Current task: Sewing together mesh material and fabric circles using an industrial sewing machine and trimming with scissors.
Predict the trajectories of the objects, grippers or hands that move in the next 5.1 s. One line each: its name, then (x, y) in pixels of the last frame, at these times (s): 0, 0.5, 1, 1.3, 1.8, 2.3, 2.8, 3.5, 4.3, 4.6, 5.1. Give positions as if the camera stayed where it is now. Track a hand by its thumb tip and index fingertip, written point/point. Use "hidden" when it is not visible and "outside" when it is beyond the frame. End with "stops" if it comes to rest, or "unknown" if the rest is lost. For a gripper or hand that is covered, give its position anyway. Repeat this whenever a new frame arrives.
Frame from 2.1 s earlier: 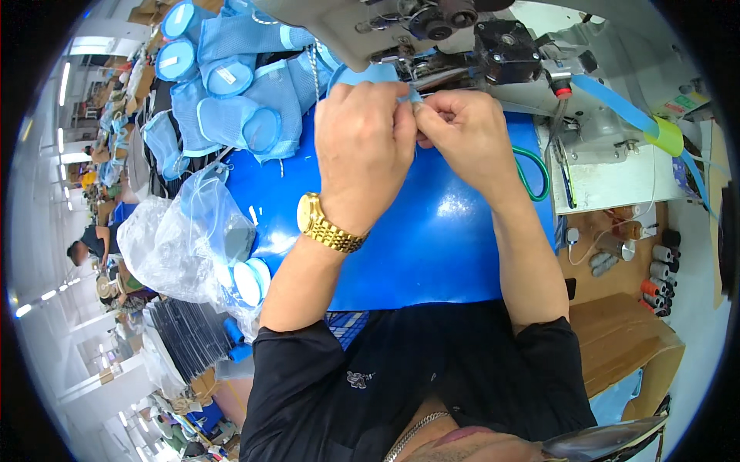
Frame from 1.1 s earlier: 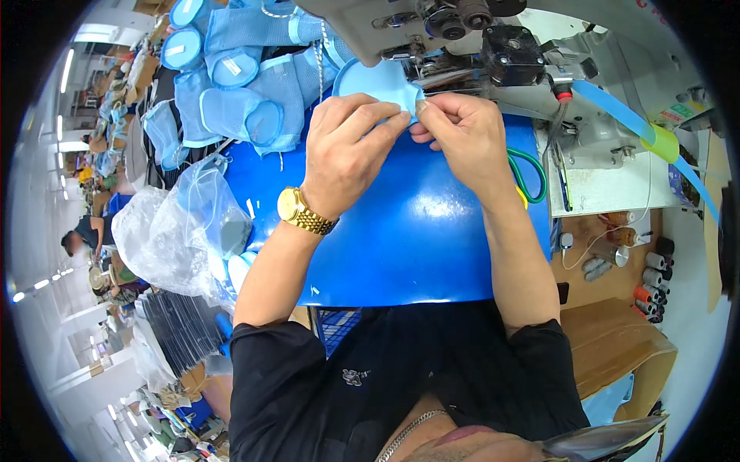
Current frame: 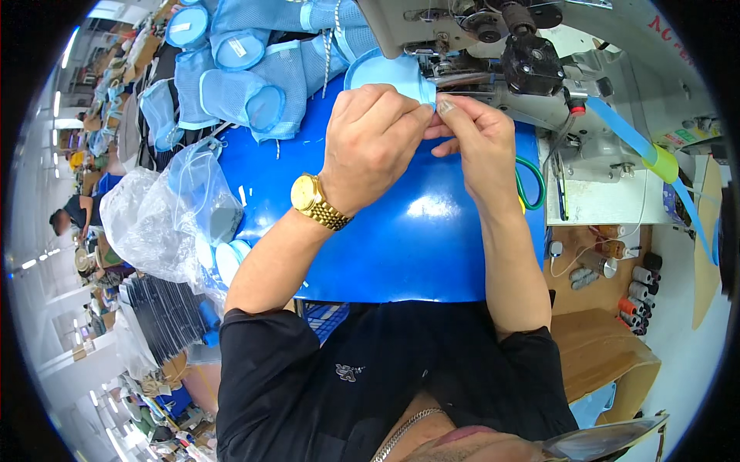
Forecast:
blue mesh bag with round fabric base: (390, 79) (386, 74) (389, 76) (383, 74) (388, 88) (387, 78) (383, 70) (385, 73) (382, 77) (387, 85) (375, 92)
left hand: (421, 123)/(429, 110) (418, 115)/(423, 107) (411, 112)/(416, 95) (414, 114)/(424, 100) (397, 118)/(399, 84) (414, 128)/(426, 112) (418, 110)/(418, 90) (416, 107)/(421, 95) (425, 104)/(428, 96) (433, 105)/(438, 96) (441, 103)/(445, 96)
right hand: (443, 102)/(427, 99) (525, 119)/(520, 112) (448, 139)/(440, 116) (423, 131)/(420, 99) (427, 139)/(421, 108) (423, 135)/(418, 102) (430, 130)/(422, 100) (434, 126)/(420, 97) (586, 177)/(584, 144) unknown

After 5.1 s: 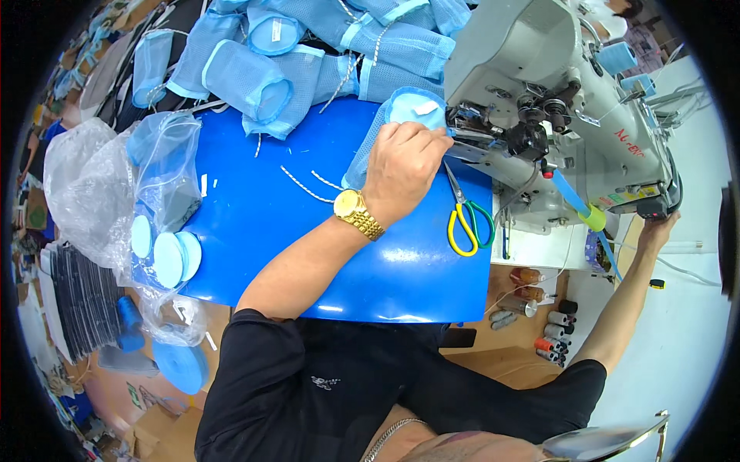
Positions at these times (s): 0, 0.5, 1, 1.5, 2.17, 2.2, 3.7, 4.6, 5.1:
blue mesh bag with round fabric base: (391, 125) (387, 129) (354, 160) (326, 193) (229, 205) (218, 190) hidden hidden hidden
long blue binding tape: (571, 194) (571, 194) (571, 194) (571, 194) (571, 194) (571, 194) (571, 194) (561, 180) (560, 181)
left hand: (441, 150)/(447, 145) (429, 152)/(440, 135) (398, 145)/(413, 132) (339, 178)/(342, 171) (183, 168)/(183, 164) (166, 147)/(166, 143) (445, 131)/(433, 127) (433, 131)/(425, 124) (428, 130)/(423, 123)
right hand: (674, 214)/(665, 198) (684, 193)/(671, 196) (681, 182)/(668, 184) (642, 227)/(639, 216) (448, 253)/(444, 246) (448, 254)/(443, 247) (447, 256)/(444, 250) (547, 170)/(563, 153) (549, 176)/(559, 158)

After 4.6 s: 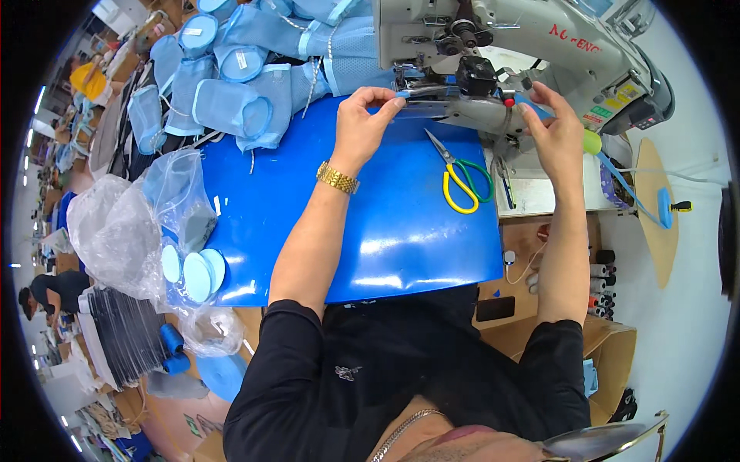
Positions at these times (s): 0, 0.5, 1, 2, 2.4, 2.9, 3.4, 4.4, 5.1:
scissors with yellow and green handles: (454, 170) (454, 170) (454, 170) (448, 193) (458, 166) (448, 183) (441, 180) stops
left hand: (401, 102)/(394, 100) (395, 103)/(390, 99) (381, 104)/(378, 102) (300, 160)/(300, 155) (300, 160)/(299, 156) (295, 163)/(293, 150) (295, 164)/(293, 150) (390, 113)/(382, 103) (404, 105)/(394, 104)
right hand: (521, 106)/(533, 85) (527, 112)/(532, 91) (530, 115)/(535, 95) (438, 212)/(440, 184) (436, 183)/(443, 153) (430, 193)/(443, 165) (425, 193)/(437, 165) (456, 185)/(467, 157) (522, 107)/(531, 98)

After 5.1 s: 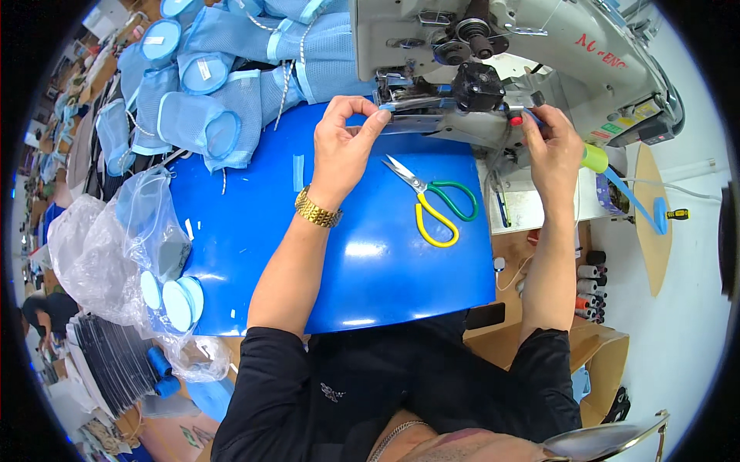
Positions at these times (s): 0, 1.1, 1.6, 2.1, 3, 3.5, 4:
long blue binding tape: (539, 120) (557, 137) stops
left hand: (388, 116)/(376, 113) (391, 110)/(379, 83) (399, 112)/(382, 86) (397, 110)/(385, 85) (327, 266)/(321, 261) (309, 313)/(304, 316) (353, 268)/(355, 256)
right hand: (521, 117)/(531, 107) (531, 178)/(540, 158) (462, 243)/(464, 231) (460, 242)/(462, 231) (467, 231)/(467, 220) (472, 223)/(471, 212) (585, 339)/(593, 328)

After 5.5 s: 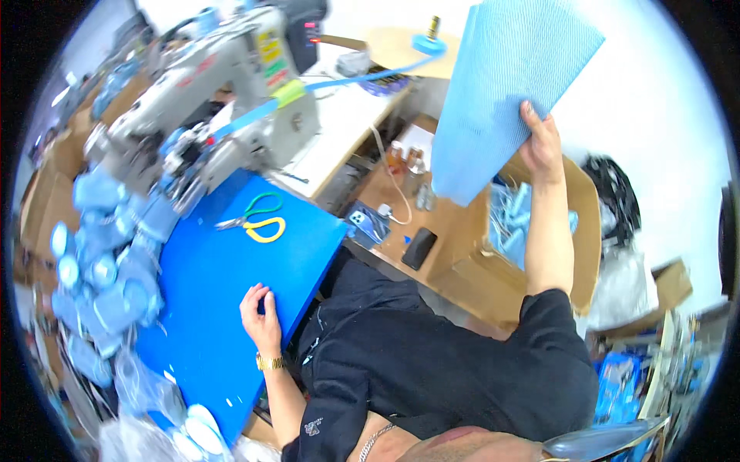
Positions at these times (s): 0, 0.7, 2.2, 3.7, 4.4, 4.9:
flat blue mesh sheet: (509, 92) (192, 263) hidden hidden hidden hidden
open-ended blue mesh drawstring sleeve: hidden hidden hidden hidden (499, 265) (506, 246)
left hand: (269, 295)/(266, 290) (211, 314)/(200, 298) unknown
right hand: (527, 106)/(514, 88) (233, 201)/(222, 197) (234, 266)/(227, 265) (550, 131)/(545, 125) (487, 245)/(495, 242) (494, 233)/(498, 235)

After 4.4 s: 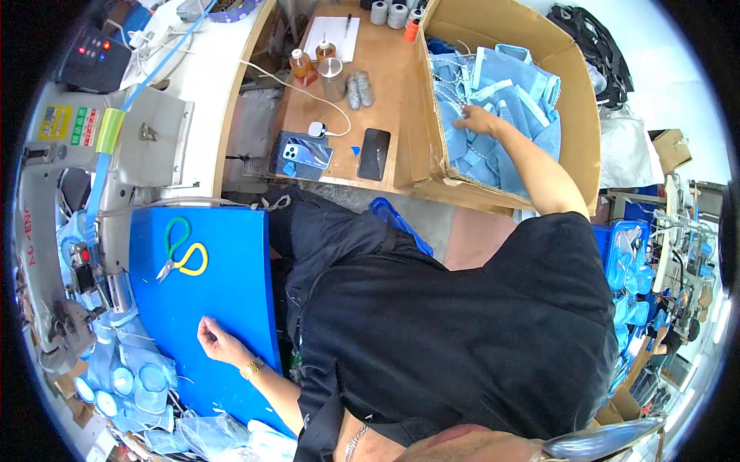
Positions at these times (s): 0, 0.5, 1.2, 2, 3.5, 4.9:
scissors with yellow and green handles: (177, 255) (177, 255) (177, 255) (177, 255) (191, 251) (269, 320)
open-ended blue mesh drawstring sleeve: (472, 144) (474, 123) (201, 159) (243, 382) (245, 353) (254, 360)
left hand: (206, 320)/(206, 318) (209, 315)/(209, 312) (222, 337)/(213, 333) (245, 400)/(225, 395) (245, 349)/(243, 344) (254, 355)/(250, 349)
right hand: (451, 125)/(459, 117) (455, 112)/(460, 110) (286, 80)/(260, 68) (202, 347)/(173, 326) (215, 238)/(183, 226) (301, 312)/(261, 309)

